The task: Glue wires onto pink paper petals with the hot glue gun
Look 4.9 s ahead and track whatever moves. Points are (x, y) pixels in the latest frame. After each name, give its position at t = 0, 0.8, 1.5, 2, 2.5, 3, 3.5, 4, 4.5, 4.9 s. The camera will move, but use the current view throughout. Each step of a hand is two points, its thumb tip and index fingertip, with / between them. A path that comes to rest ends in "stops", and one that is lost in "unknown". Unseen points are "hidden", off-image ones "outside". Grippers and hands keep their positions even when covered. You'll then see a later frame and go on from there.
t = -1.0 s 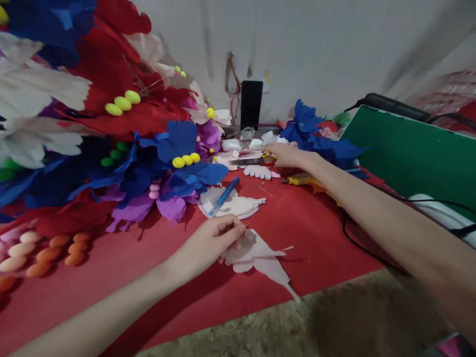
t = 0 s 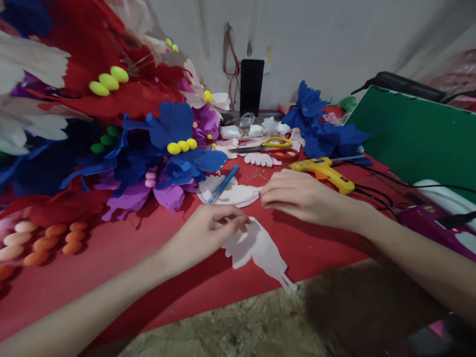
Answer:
thin silver wire: (248, 231) (261, 269) (264, 244) (264, 244) (254, 242) stops
left hand: (244, 219)/(250, 235) (240, 218)/(241, 213) (232, 230)/(233, 230) (232, 229)/(236, 227) (237, 241)/(242, 241) (238, 239)/(240, 243) (239, 240)/(241, 242) (238, 241)/(244, 240) (254, 265)/(254, 215) (255, 264)/(255, 215)
right hand: (267, 206)/(263, 211) (274, 236)/(273, 243) (273, 214)/(273, 216) (267, 210)/(261, 212) (247, 271)/(259, 214) (250, 268)/(256, 212) (253, 273)/(250, 213) (265, 252)/(254, 222) (280, 258)/(261, 253) (278, 258)/(259, 255)

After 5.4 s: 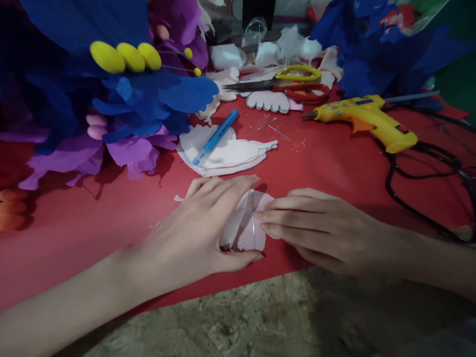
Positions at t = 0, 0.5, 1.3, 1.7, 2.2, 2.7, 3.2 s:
yellow hot glue gun: (367, 116) (367, 116) (367, 116) (362, 116) (390, 93) (325, 162) (316, 174)
left hand: (256, 251)/(261, 185) (263, 249)/(259, 180) (256, 250)/(259, 195) (255, 249)/(257, 196) (254, 248)/(259, 194) (256, 248)/(254, 190) (254, 252)/(251, 209)
right hand: (290, 244)/(263, 234) (286, 251)/(258, 239) (298, 248)/(271, 240) (371, 144)/(377, 124) (396, 137)/(401, 112) (311, 197)/(334, 165) (315, 197)/(344, 192)

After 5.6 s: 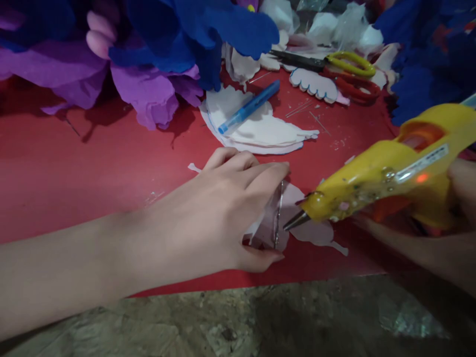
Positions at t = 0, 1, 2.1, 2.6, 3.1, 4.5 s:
yellow hot glue gun: hidden (384, 172) hidden (379, 182) (383, 177) (385, 154)
left hand: (274, 245)/(279, 203) (278, 244)/(275, 206) (276, 241)/(277, 205) (276, 245)/(276, 206) (279, 244)/(289, 180) (274, 237)/(295, 177)

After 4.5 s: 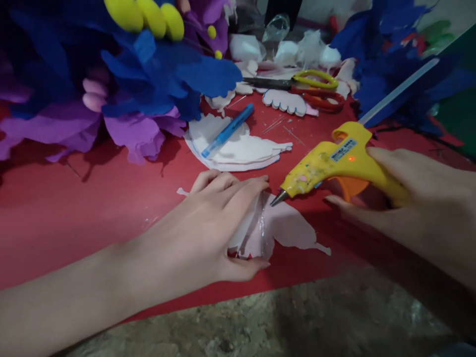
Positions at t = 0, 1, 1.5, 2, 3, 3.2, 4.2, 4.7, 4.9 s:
pale pink paper petal: (263, 225) (245, 216) (258, 219) (260, 216) (254, 220) (252, 220) (256, 211) (250, 215) (249, 214)
yellow hot glue gun: (341, 164) (424, 117) (378, 135) (371, 138) (412, 140) stops
thin silver wire: (263, 224) (249, 216) (249, 213) (250, 211) hidden hidden (253, 211) stops
right hand: (332, 198)/(358, 153) (390, 136)/(406, 143) (357, 152)/(378, 148) (348, 154)/(369, 151) (309, 236)/(286, 228) (309, 236)/(286, 230) (307, 228)/(286, 232) (305, 228)/(281, 227) (308, 215)/(285, 209)

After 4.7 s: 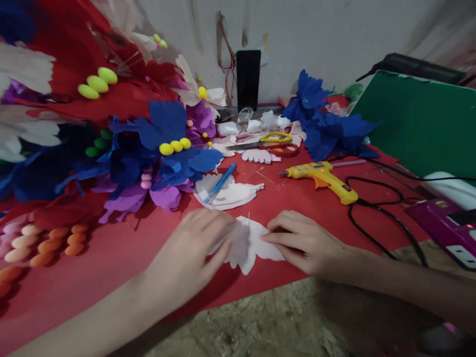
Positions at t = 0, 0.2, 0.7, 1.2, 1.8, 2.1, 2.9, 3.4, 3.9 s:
pale pink paper petal: (247, 242) (247, 242) (247, 242) (242, 243) (240, 218) (230, 198) (225, 198) (217, 193) (229, 178)
thin silver wire: (248, 238) (249, 238) (248, 239) (243, 238) (243, 213) (235, 182) (231, 182) (226, 180) (238, 167)
left hand: (235, 243)/(238, 232) (225, 235)/(212, 238) (220, 234)/(214, 236) (231, 232)/(216, 244) (228, 221)/(207, 241) (225, 216)/(229, 216) (227, 217)/(226, 227) (222, 209)/(221, 207) unknown
right hand: (275, 242)/(261, 244) (272, 232)/(260, 231) (242, 219)/(241, 219) (234, 229)/(241, 228) (239, 218)/(250, 218) (239, 201)/(252, 206) (248, 179)/(248, 187) (242, 199)/(245, 208) (251, 184)/(258, 189)

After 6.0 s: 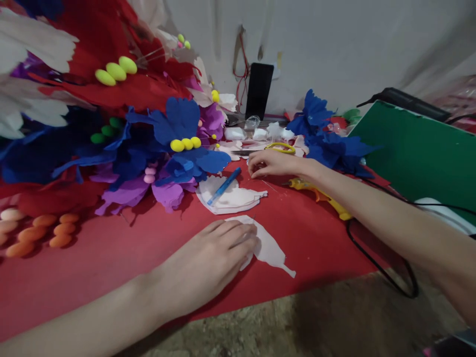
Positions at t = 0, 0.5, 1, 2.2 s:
pale pink paper petal: (257, 241) (257, 241) (257, 241) (240, 276)
left hand: (242, 253)/(260, 246) (237, 248)/(251, 252) (222, 232)/(224, 223) (234, 266)/(243, 272)
right hand: (251, 178)/(253, 178) (248, 176)/(250, 178) (262, 182)/(251, 184) (255, 241)/(246, 242)

